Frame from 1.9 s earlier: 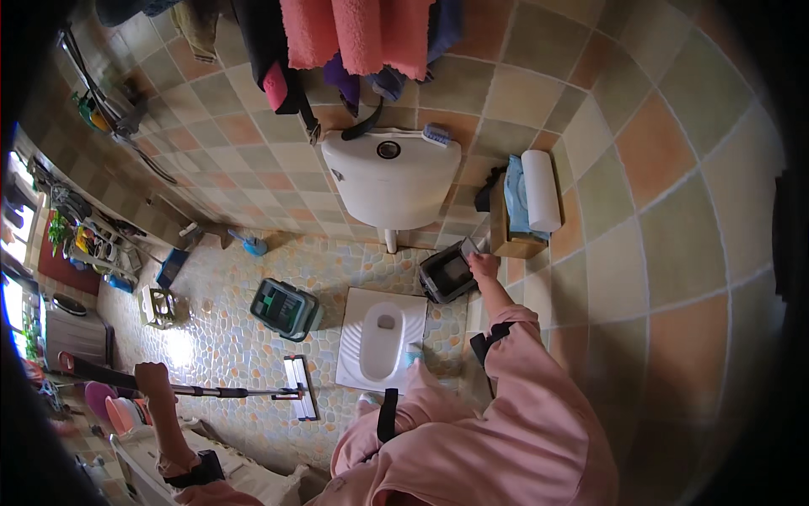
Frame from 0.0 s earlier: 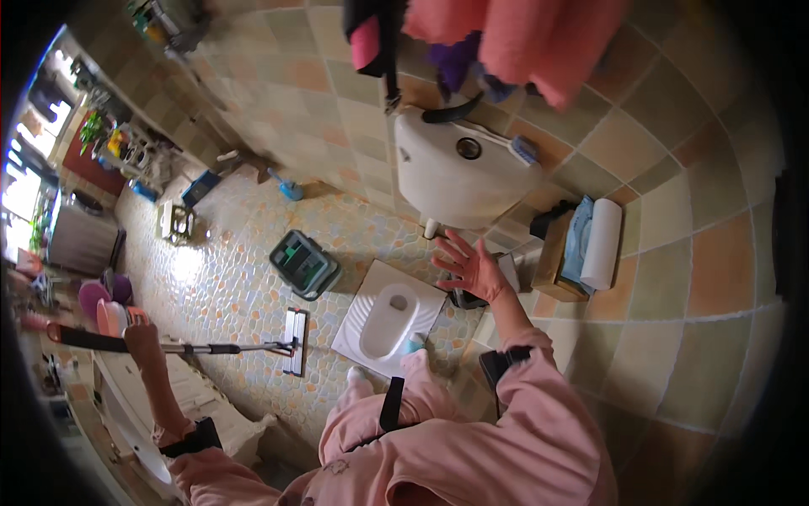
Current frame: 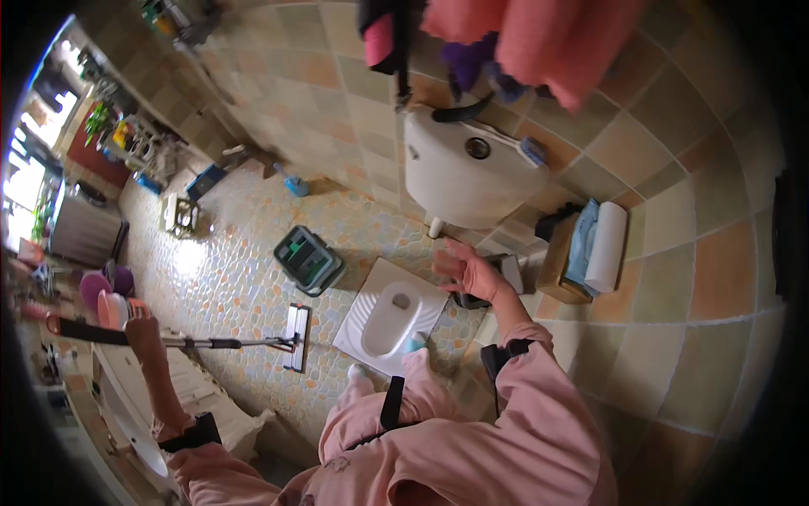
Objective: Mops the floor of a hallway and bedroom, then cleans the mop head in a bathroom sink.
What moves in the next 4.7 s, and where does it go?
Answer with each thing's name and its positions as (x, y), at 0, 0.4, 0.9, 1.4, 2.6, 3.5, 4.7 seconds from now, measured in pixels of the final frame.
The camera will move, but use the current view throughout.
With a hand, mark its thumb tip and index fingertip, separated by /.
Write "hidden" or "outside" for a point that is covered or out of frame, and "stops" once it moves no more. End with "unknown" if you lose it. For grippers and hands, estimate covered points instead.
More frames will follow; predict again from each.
flat mop with metal pole and grey pad: (212, 343) (194, 358) (170, 382) (164, 364) (179, 390) (188, 384) (188, 408)
left hand: (150, 312)/(150, 314) (146, 352)/(148, 351) (139, 375)/(141, 377) (143, 363)/(143, 364) (144, 382)/(146, 385) (134, 370)/(135, 372) (141, 412)/(144, 410)
right hand: (469, 253)/(452, 259) (392, 309)/(388, 304) (176, 438)/(162, 435) (173, 450)/(169, 448) (188, 440)/(181, 438) (354, 124)/(392, 95) (287, 273)/(280, 270)

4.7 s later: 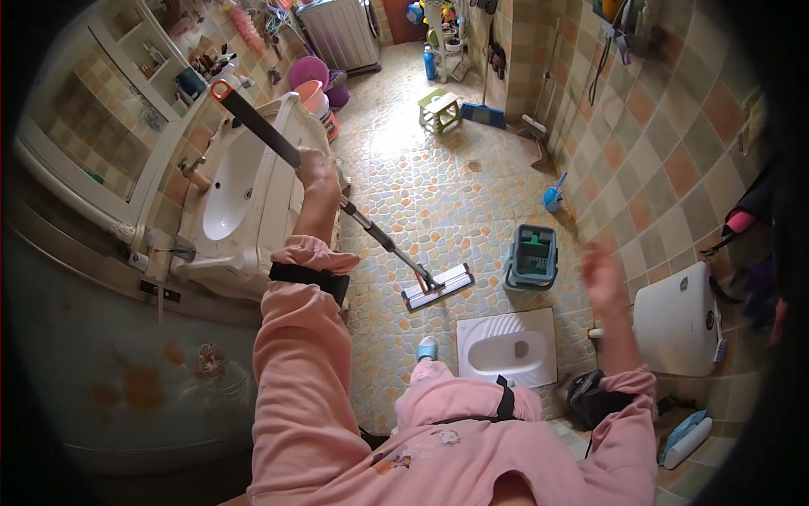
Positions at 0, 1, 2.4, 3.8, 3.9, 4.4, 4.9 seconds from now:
flat mop with metal pole and grey pad: (367, 225) (367, 218) (374, 198) (328, 232) (327, 232) (268, 171) (290, 181)
left hand: (315, 172)/(320, 175) (327, 173)/(325, 174) (362, 189)/(362, 198) (176, 197)/(185, 169) (179, 193)/(189, 166) (217, 128)/(240, 121) (229, 108)/(246, 110)
right hand: (607, 256)/(598, 248) (283, 392)/(279, 379) (380, 237)/(385, 204) (336, 249)/(340, 241) (336, 250)/(339, 241) (333, 228)/(320, 211) (297, 256)/(289, 244)

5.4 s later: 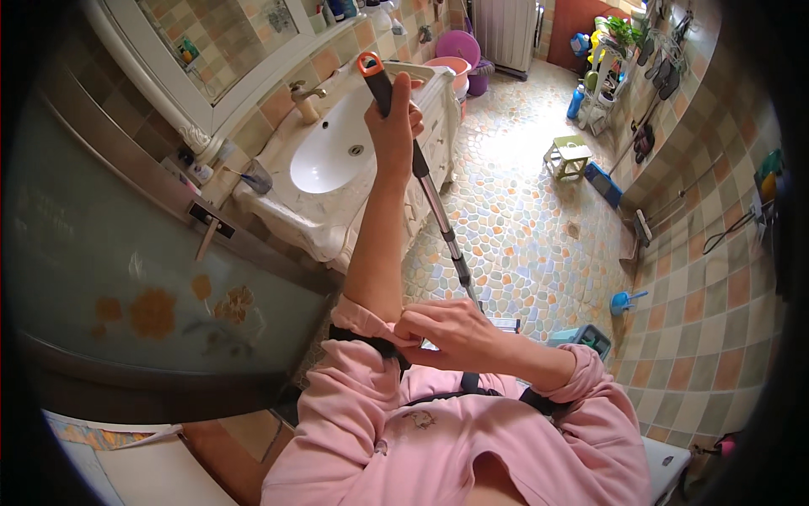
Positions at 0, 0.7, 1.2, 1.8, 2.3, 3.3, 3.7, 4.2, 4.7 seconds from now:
flat mop with metal pole and grey pad: (445, 228) (423, 230) (427, 258) (448, 276) (460, 270) (446, 235) (438, 200) (427, 207) (420, 216)
left hand: (404, 76)/(418, 88) (358, 81)/(377, 93) (365, 113)/(402, 123) (419, 124)/(460, 142) (439, 109)/(477, 128) (450, 79)/(466, 100) (432, 73)/(444, 87) (410, 79)/(420, 89) (390, 82)/(401, 91)
right hand: (410, 344)/(416, 332) (395, 353)/(386, 342) (396, 331)/(388, 328) (364, 354)/(358, 354) (355, 354)/(342, 355) (421, 346)/(415, 331) (331, 299)/(338, 290) (332, 322)/(322, 307) (384, 373)/(335, 363)

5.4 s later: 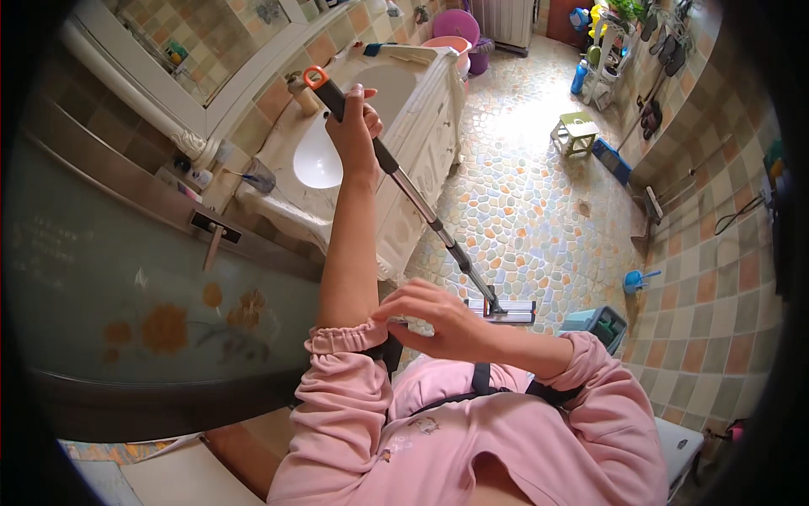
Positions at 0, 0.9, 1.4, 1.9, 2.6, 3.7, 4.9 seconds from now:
flat mop with metal pole and grey pad: (436, 225) (429, 307) (441, 340) (415, 307) (438, 263) (337, 200) (316, 207)
left hand: (359, 88)/(372, 95) (377, 280)/(367, 297) outside (232, 445)/(203, 448) (448, 274)/(435, 257) (345, 207)/(330, 199) (321, 208)/(309, 205)
right hand: (397, 327)/(381, 314) (480, 296)/(465, 308) (483, 240)/(472, 257) (456, 253)/(457, 252) (542, 200)/(530, 191) (407, 64)/(403, 78) (322, 65)/(314, 77)

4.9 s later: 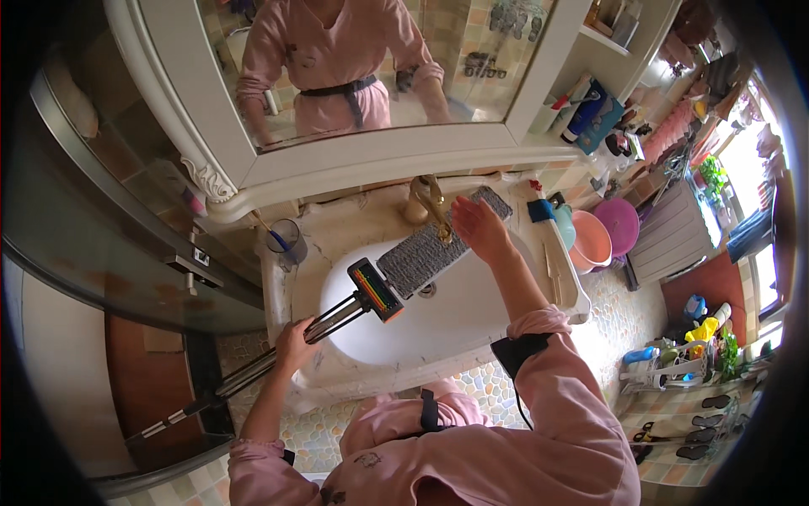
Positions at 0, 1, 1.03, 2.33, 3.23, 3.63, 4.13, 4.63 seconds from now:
cream plastic comb: (554, 277) (554, 277) (554, 277) (495, 243) (446, 260) (446, 238) (385, 281) (455, 251)
left hand: (319, 338)/(313, 318) (354, 311)/(345, 292) (354, 311)/(346, 292) (362, 325)/(349, 302) stops
right hand: (480, 197)/(457, 198) (453, 195)/(443, 201) (455, 206)/(447, 210) (500, 261)/(502, 254) (452, 273)/(449, 254) (454, 257)/(449, 237) (406, 293)/(397, 275) (459, 264)/(457, 244)

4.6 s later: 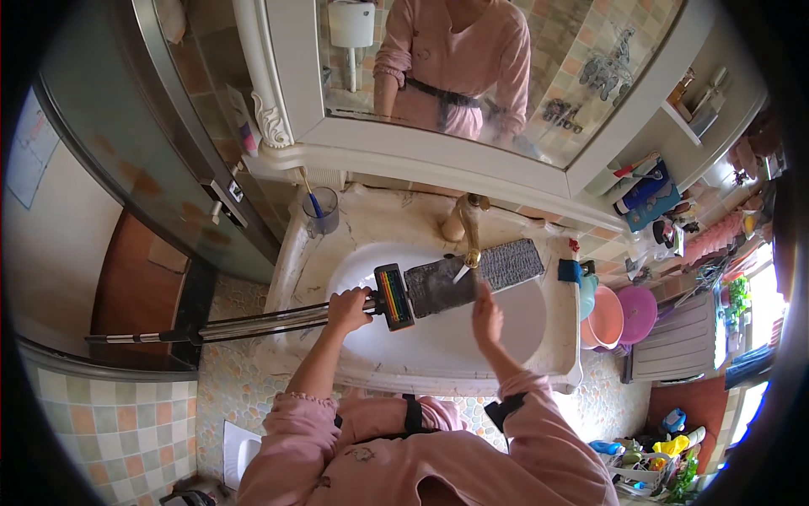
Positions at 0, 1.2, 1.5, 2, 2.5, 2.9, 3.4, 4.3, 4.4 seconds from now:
flat mop with metal pole and grey pad: (322, 315) (322, 314) (320, 315) (319, 315) (316, 312) (278, 332) (241, 353) stops
cream plastic comb: (482, 286) (516, 265) (465, 282) (514, 259) (420, 285) (436, 282) (468, 289) (442, 289) (454, 289)
left hand: (367, 317)/(367, 297) (366, 316)/(366, 297) (365, 316)/(365, 296) (365, 316)/(365, 296) (364, 312)/(362, 294) (328, 330)/(330, 307) (266, 360)/(266, 331) stops
right hand: (480, 300)/(485, 280) (516, 282)/(519, 265) (467, 308)/(472, 287) (511, 274)/(516, 253) (432, 305)/(431, 278) (442, 315)/(433, 282) (460, 314)/(462, 286) (442, 318)/(435, 286) (452, 316)/(445, 284)

